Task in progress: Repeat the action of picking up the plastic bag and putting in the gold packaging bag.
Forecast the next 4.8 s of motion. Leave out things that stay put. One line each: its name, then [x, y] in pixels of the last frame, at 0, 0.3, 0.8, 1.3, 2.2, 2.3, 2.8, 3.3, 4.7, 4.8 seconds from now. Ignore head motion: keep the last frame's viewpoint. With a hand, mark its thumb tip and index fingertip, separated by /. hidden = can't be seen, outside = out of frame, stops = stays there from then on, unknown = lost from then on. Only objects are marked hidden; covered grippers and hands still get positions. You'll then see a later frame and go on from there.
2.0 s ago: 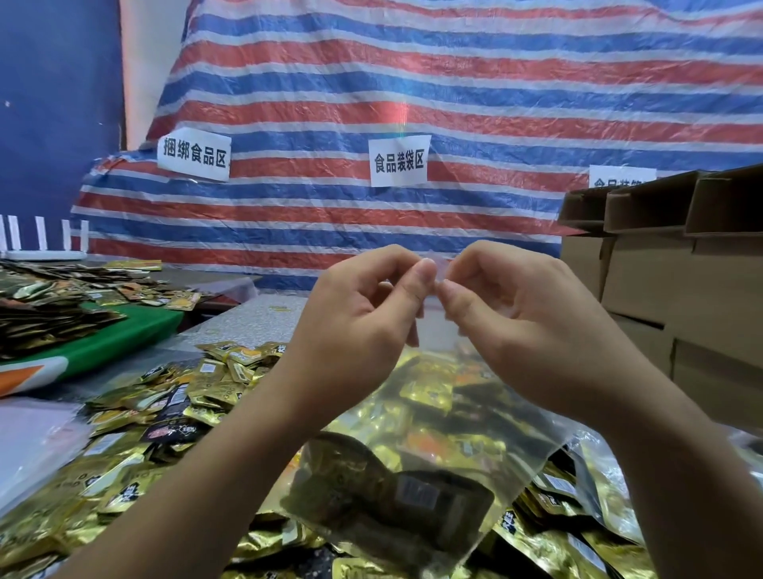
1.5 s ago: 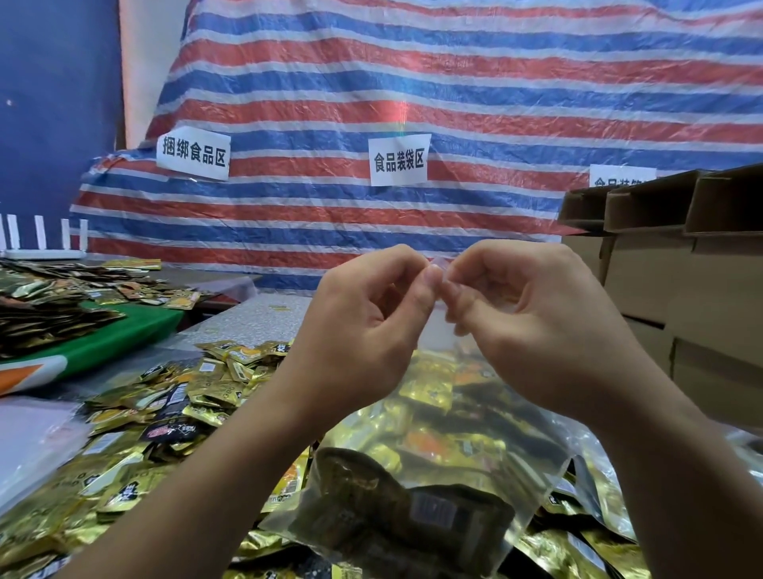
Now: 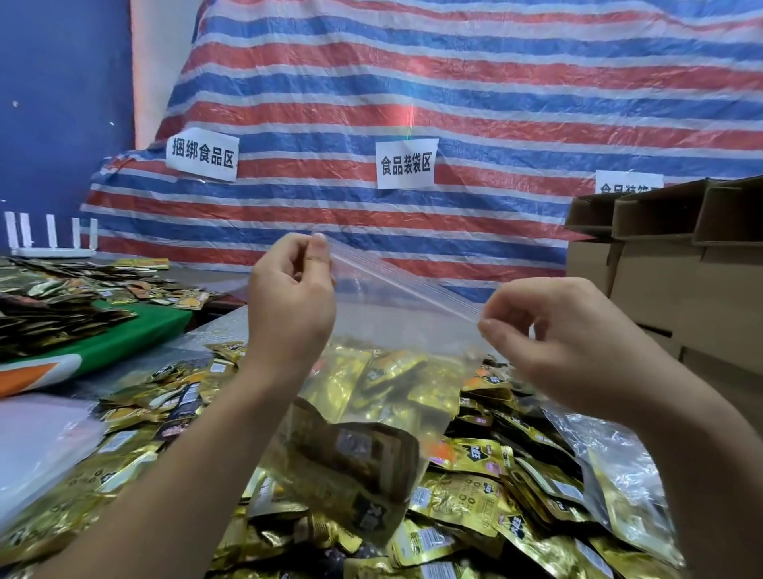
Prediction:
clear zip bag with gold packets: [364, 394] [395, 419] [476, 348] [595, 384] [616, 383] [616, 383] hidden hidden hidden hidden
clear zip bag with red seal: hidden hidden hidden hidden hidden hidden hidden outside outside [4, 500]
left hand: [317, 232]/[331, 270] [395, 257]/[395, 289] [398, 276]/[395, 261] [422, 302]/[421, 295] [432, 313]/[397, 375] [426, 324]/[393, 388] [258, 349]/[236, 399] [89, 424]/[25, 402] [147, 364]/[140, 392] [204, 362]/[193, 397]
right hand: [479, 323]/[484, 344] [395, 369]/[414, 345] [497, 326]/[485, 315] [562, 364]/[548, 375] [519, 344]/[528, 361] [501, 334]/[515, 355] [400, 360]/[397, 360] [392, 348]/[386, 377] [387, 358]/[387, 389] [388, 358]/[385, 390]

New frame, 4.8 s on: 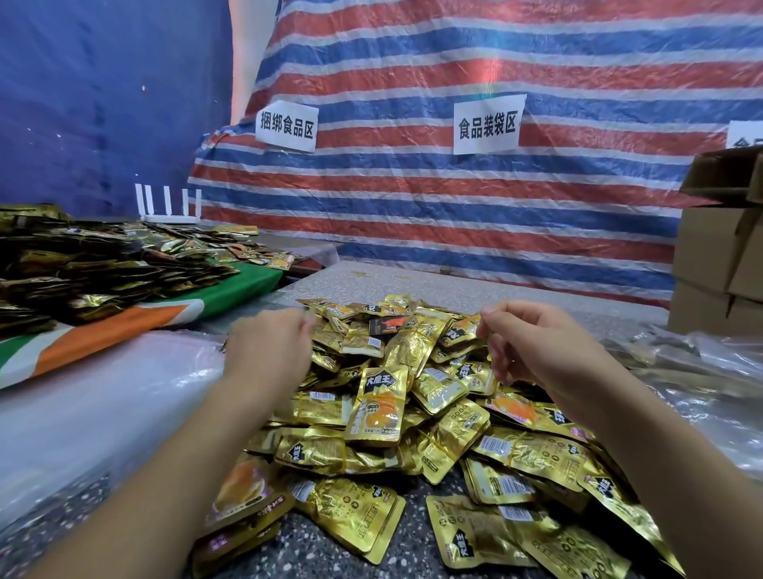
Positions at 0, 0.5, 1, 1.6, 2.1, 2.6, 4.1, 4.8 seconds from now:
clear zip bag with red seal: [179, 394] [368, 370] [423, 353] [520, 350] [519, 355] [525, 374] [562, 303] [528, 367]
left hand: [309, 307]/[300, 336] [475, 358]/[484, 331] [515, 349]/[532, 334] [522, 271]/[521, 299] [535, 287]/[498, 324] [528, 293]/[517, 335] [535, 268]/[499, 298] [463, 198]/[434, 259]
right hand: [479, 311]/[475, 341] [491, 297]/[465, 346] [542, 304]/[540, 323] [547, 285]/[539, 301] [508, 322]/[500, 326] [514, 319]/[502, 328] [589, 262]/[590, 299] [512, 333]/[514, 359]

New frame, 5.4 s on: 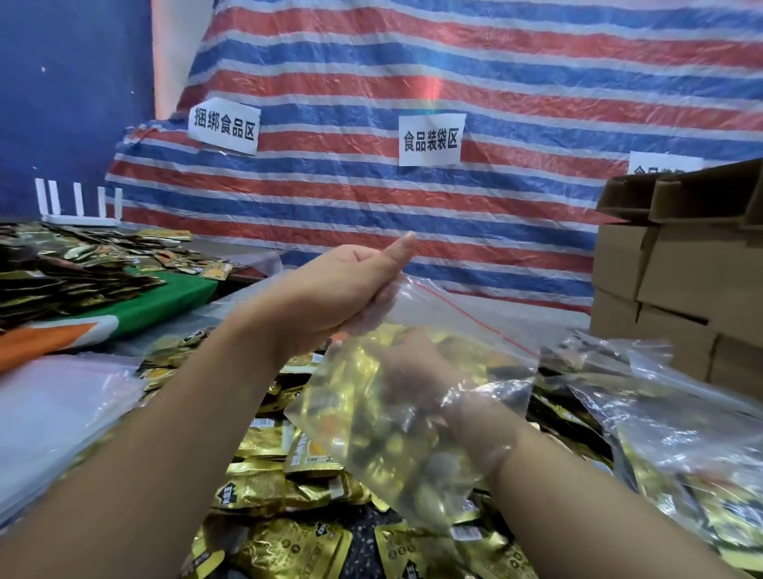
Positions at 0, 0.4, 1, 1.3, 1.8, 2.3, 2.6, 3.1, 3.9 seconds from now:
clear zip bag with red seal: [417, 400] [371, 397] [370, 402] [387, 412] [406, 420] [401, 417] [402, 421] [397, 434] [404, 398]
gold snack packet: hidden hidden hidden [398, 321] [520, 257] [473, 307] [469, 338] [466, 374] [419, 462]
left hand: [420, 237]/[383, 299] [403, 220]/[363, 290] [401, 222]/[360, 289] [399, 220]/[361, 292] [423, 239]/[386, 308] [413, 234]/[382, 305] [418, 234]/[396, 311] [445, 248]/[416, 276] [413, 220]/[402, 253]
right hand: [367, 336]/[365, 351] [349, 360]/[362, 352] [351, 367]/[358, 364] [387, 340]/[387, 349] [539, 251]/[521, 253] [478, 332]/[463, 288] [473, 356]/[454, 324] [467, 391]/[454, 375] [453, 319]/[453, 330]

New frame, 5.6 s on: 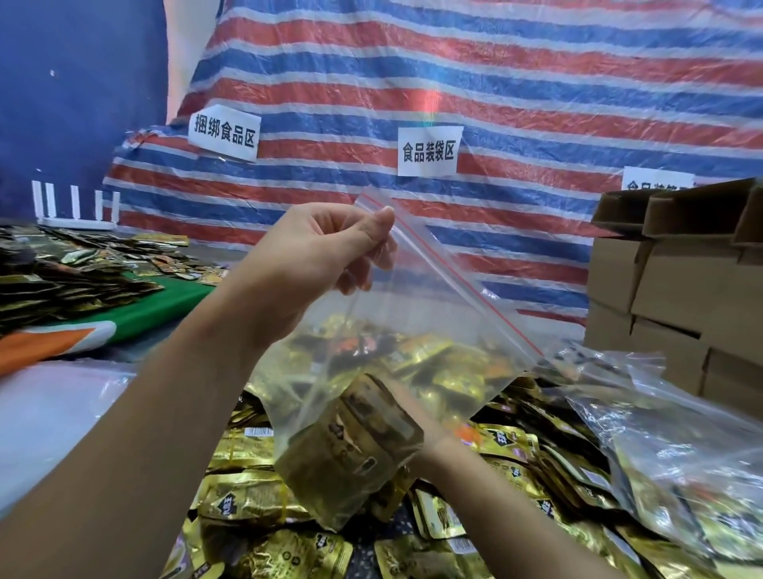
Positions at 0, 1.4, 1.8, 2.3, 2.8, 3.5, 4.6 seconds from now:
clear zip bag with red seal: [393, 352] [416, 392] [385, 401] [393, 402] [392, 403] [390, 379] [455, 414]
gold snack packet: [349, 451] [399, 471] [385, 466] [382, 481] [390, 489] [395, 459] [462, 496]
gold snack packet with orange picture: hidden [530, 287] [474, 329] [452, 377] [445, 382] [414, 359] [478, 420]
left hand: [395, 207]/[398, 256] [446, 265]/[440, 296] [440, 254]/[439, 295] [444, 258]/[437, 298] [439, 262]/[431, 301] [414, 224]/[414, 272] [473, 243]/[474, 295]
right hand: [349, 403]/[357, 428] [522, 284]/[513, 257] [458, 329]/[457, 308] [432, 349]/[441, 325] [445, 302]/[442, 324] [449, 302]/[449, 318] [479, 267]/[480, 299]

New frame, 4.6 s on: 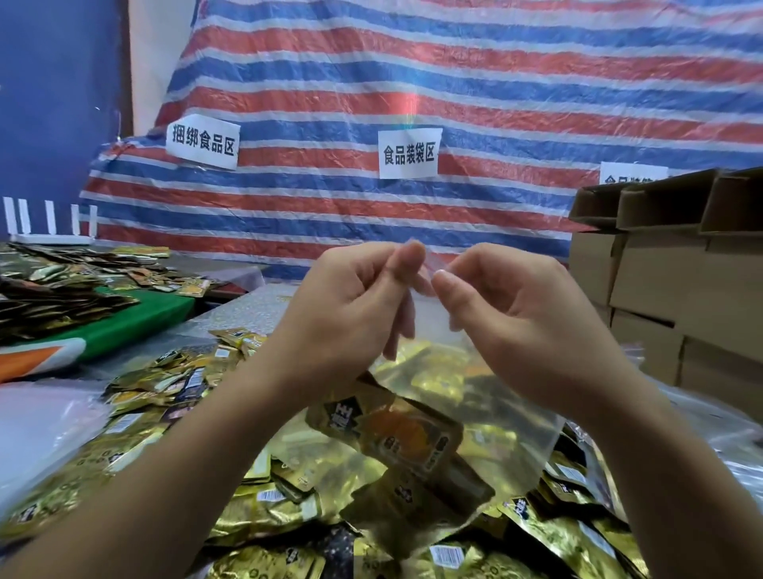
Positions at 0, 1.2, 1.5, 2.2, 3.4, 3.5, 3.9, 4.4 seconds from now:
clear zip bag with red seal: [411, 418] [405, 431] [404, 441] [384, 430] [390, 417] [385, 419] [367, 416] [375, 411]
gold snack packet: [417, 501] [423, 520] [419, 524] [409, 517] [385, 506] [383, 508] [372, 495] [379, 491]
gold snack packet with orange picture: [387, 427] [387, 441] [392, 437] [378, 428] [360, 423] [358, 421] [346, 409] [352, 407]
left hand: [423, 245]/[428, 297] [434, 262]/[431, 296] [435, 271]/[439, 298] [397, 269]/[404, 295] [362, 264]/[372, 288] [355, 264]/[364, 289] [340, 262]/[349, 288] [348, 257]/[359, 282]
right hand: [429, 269]/[435, 300] [427, 282]/[433, 303] [432, 281]/[437, 303] [434, 309]/[449, 334] [440, 329]/[474, 368] [438, 331]/[468, 369] [445, 337]/[461, 363] [462, 333]/[479, 358]

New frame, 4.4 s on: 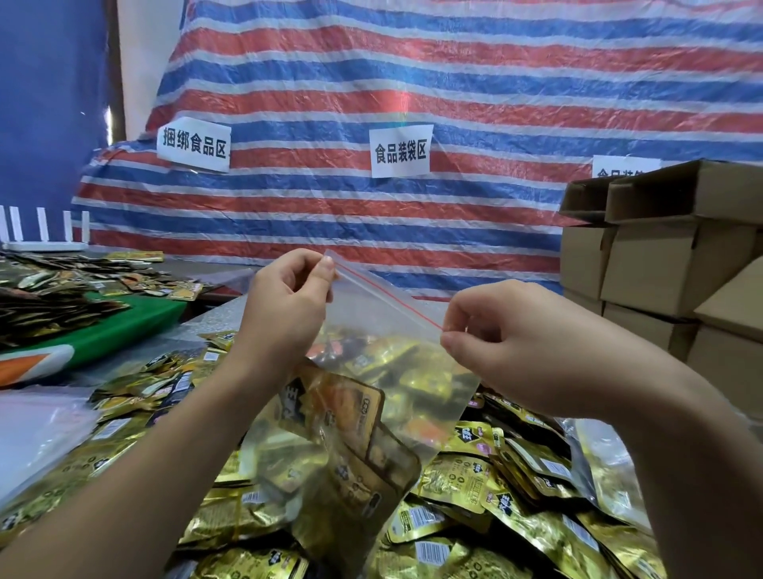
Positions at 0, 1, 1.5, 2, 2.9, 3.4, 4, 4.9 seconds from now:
clear zip bag with red seal: [352, 412] [380, 398] [407, 405] [407, 412] [568, 368] hidden hidden hidden
gold snack packet: [355, 492] [380, 484] [390, 482] [400, 471] hidden hidden hidden hidden
gold snack packet with orange picture: [328, 408] [346, 404] [377, 408] [407, 388] hidden hidden hidden hidden
left hand: [325, 256]/[337, 281] [344, 243]/[353, 273] [382, 271]/[384, 282] [374, 268]/[362, 243] [388, 290]/[395, 285] [382, 290]/[392, 309] [268, 332]/[258, 365] [62, 417]/[76, 423]
right hand: [437, 331]/[454, 356] [424, 309]/[468, 343] [409, 305]/[421, 336] [430, 335]/[418, 351] [576, 346]/[570, 350] [516, 331]/[508, 337] [419, 310]/[412, 339] [346, 367]/[342, 403]

